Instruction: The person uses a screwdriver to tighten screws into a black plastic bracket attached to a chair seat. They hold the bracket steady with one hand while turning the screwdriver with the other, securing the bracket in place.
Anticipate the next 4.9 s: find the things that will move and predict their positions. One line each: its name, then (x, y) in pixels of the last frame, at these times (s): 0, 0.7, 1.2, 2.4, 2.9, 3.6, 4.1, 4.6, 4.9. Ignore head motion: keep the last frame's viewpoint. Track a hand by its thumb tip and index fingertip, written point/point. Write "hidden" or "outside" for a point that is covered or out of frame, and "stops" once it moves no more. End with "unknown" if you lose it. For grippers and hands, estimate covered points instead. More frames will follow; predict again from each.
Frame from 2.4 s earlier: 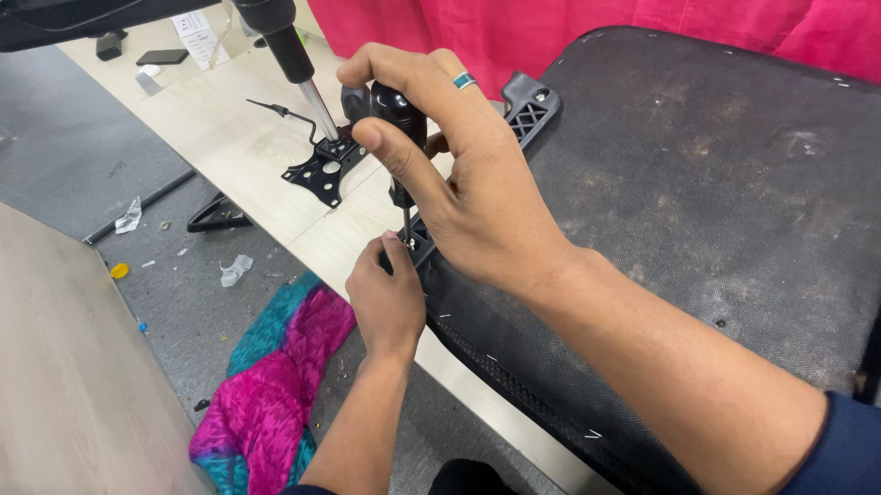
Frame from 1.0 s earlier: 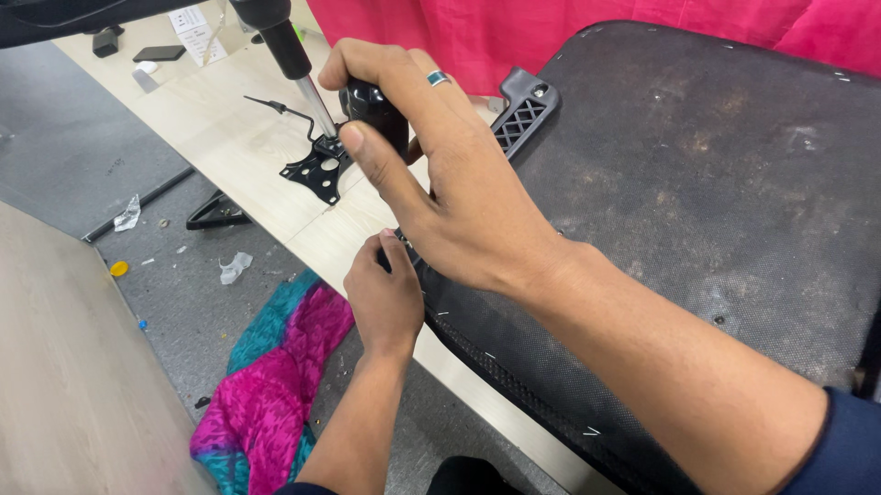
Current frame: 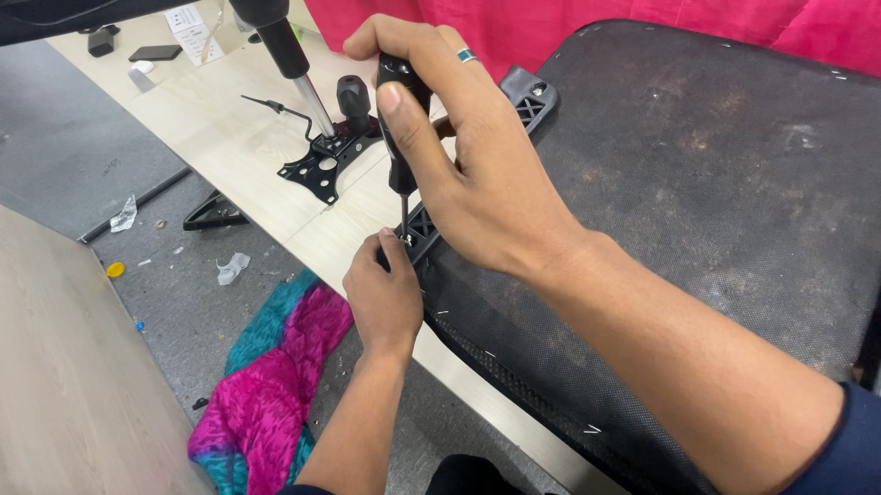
black-handled screwdriver: (401, 154) (405, 152) (388, 163) (403, 144) (400, 139) (392, 137) (402, 138) (382, 140) (391, 143)
right hand: (389, 104)/(356, 52) (379, 112)/(358, 54) (349, 116)/(324, 76) (393, 87)/(364, 43) (380, 97)/(367, 29) (366, 68)/(344, 23) (388, 60)/(355, 24) (362, 90)/(328, 32) (359, 94)/(344, 38)

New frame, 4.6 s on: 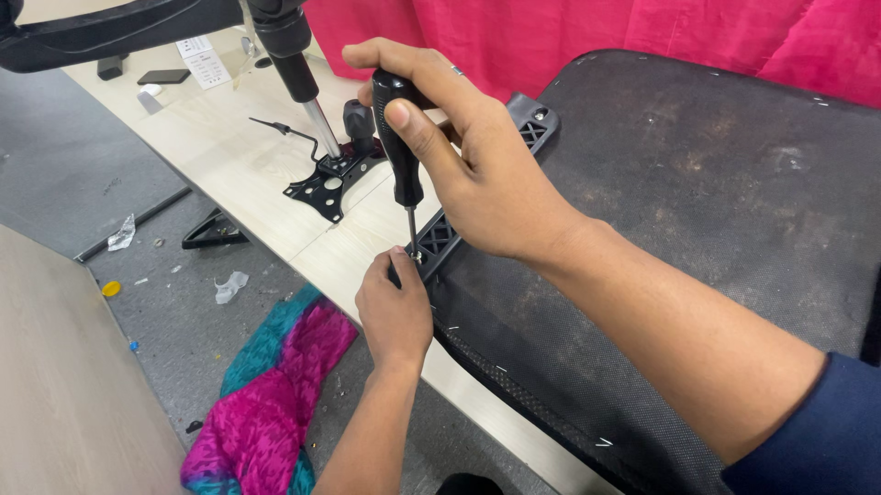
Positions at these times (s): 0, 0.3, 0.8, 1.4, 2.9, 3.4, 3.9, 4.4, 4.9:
black-handled screwdriver: (403, 161) (410, 163) (410, 165) (407, 166) (420, 170) (427, 162) (425, 159) (422, 159) (413, 163)
right hand: (387, 116)/(357, 63) (382, 119)/(370, 68) (384, 114)/(363, 65) (392, 109)/(369, 76) (422, 124)/(392, 93) (421, 108)/(407, 74) (420, 103)/(402, 63) (411, 100)/(393, 60) (407, 114)/(381, 69)

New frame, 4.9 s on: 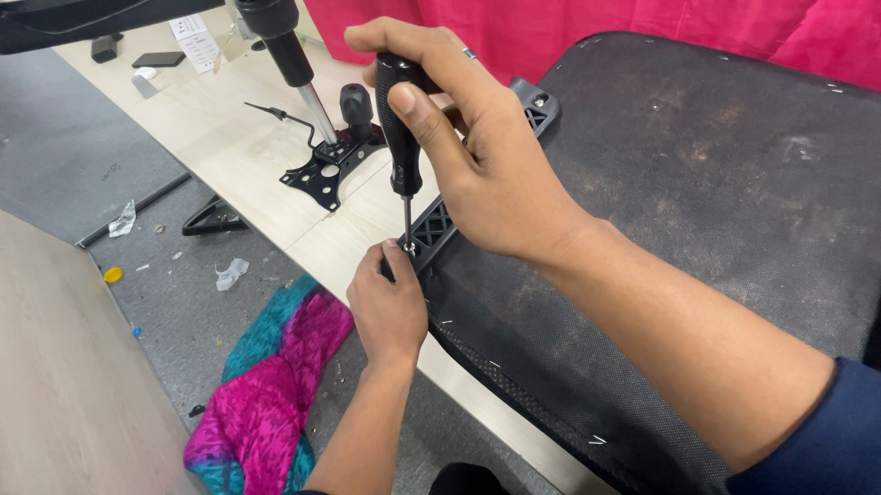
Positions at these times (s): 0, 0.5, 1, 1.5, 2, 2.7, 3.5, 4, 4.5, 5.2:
right hand: (396, 97)/(369, 50) (386, 112)/(365, 56) (409, 95)/(388, 46) (397, 87)/(373, 52) (361, 111)/(344, 65) (370, 117)/(354, 74) (384, 99)/(353, 49) (376, 107)/(357, 68) (382, 103)/(366, 71) (384, 102)/(367, 53)

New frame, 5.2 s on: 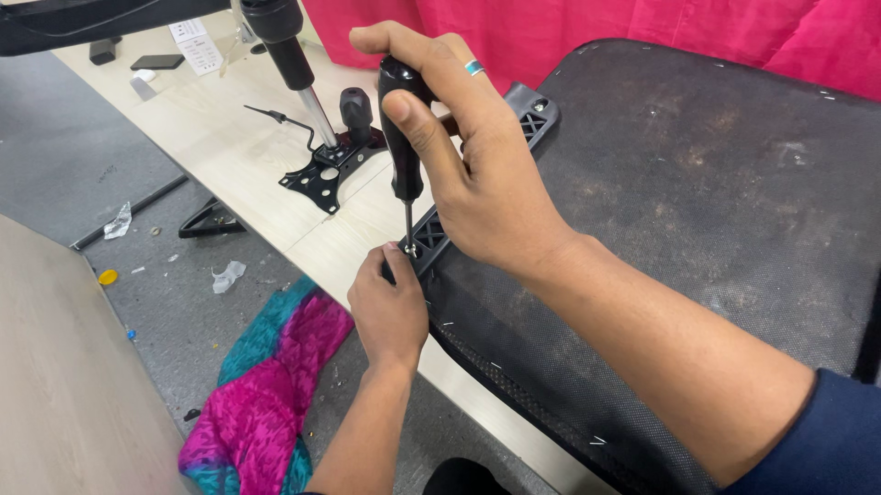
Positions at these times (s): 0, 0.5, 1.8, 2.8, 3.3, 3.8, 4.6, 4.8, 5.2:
right hand: (385, 103)/(369, 53) (382, 110)/(378, 62) (391, 107)/(361, 68) (398, 95)/(374, 38) (379, 115)/(353, 60) (376, 110)/(348, 60) (369, 123)/(346, 80) (387, 98)/(348, 66) (379, 119)/(357, 67)

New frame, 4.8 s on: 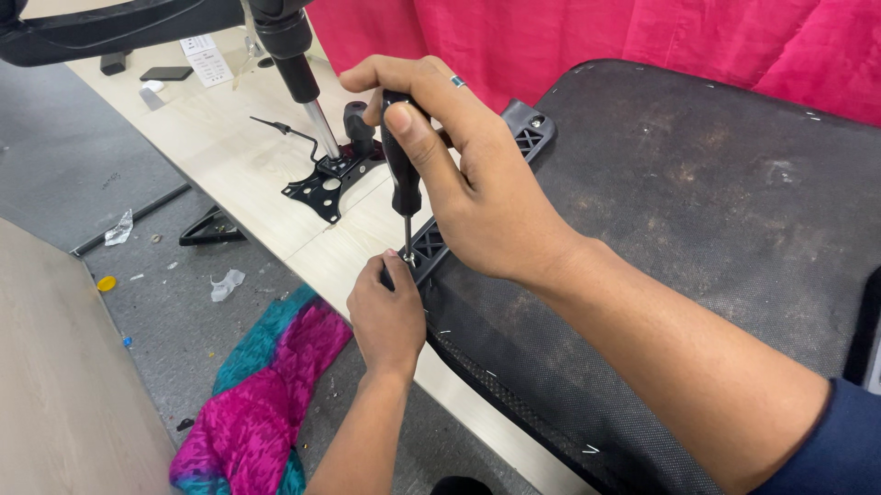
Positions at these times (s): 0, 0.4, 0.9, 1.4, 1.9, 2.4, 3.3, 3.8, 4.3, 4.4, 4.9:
right hand: (386, 117)/(349, 86) (378, 136)/(358, 86) (353, 146)/(328, 89) (379, 144)/(361, 104) (363, 151)/(354, 85) (379, 136)/(399, 109) (381, 154)/(370, 109) (375, 153)/(371, 109) (373, 142)/(354, 94) (365, 148)/(347, 89) (356, 171)/(348, 104)

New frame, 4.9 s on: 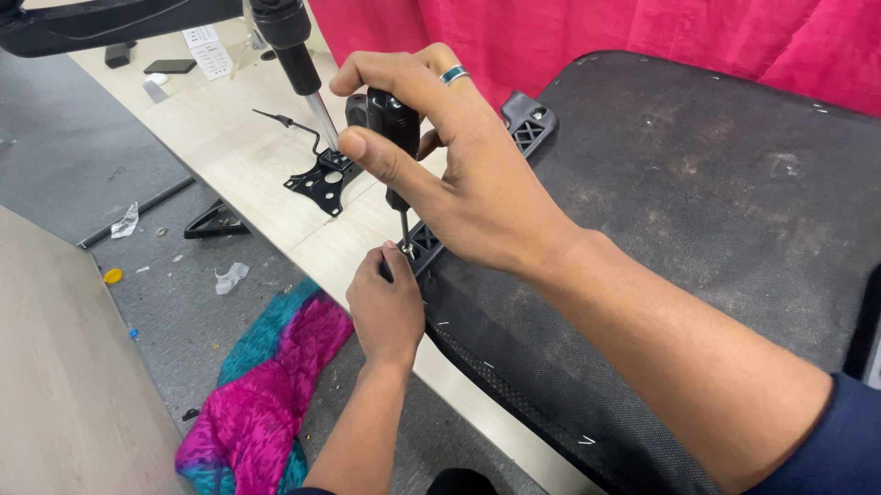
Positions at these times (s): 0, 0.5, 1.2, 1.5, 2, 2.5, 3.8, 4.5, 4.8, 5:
black-handled screwdriver: (396, 169) (402, 167) (411, 169) (412, 180) (400, 180) (394, 171) (417, 154) (419, 155) (426, 152) (433, 159)
right hand: (352, 159)/(344, 90) (372, 138)/(357, 88) (394, 129)/(369, 91) (388, 157)/(372, 121) (360, 153)/(339, 95) (364, 145)/(336, 69) (382, 120)/(386, 65) (377, 88)/(373, 56) (399, 74)/(395, 67) (391, 80)/(454, 116)

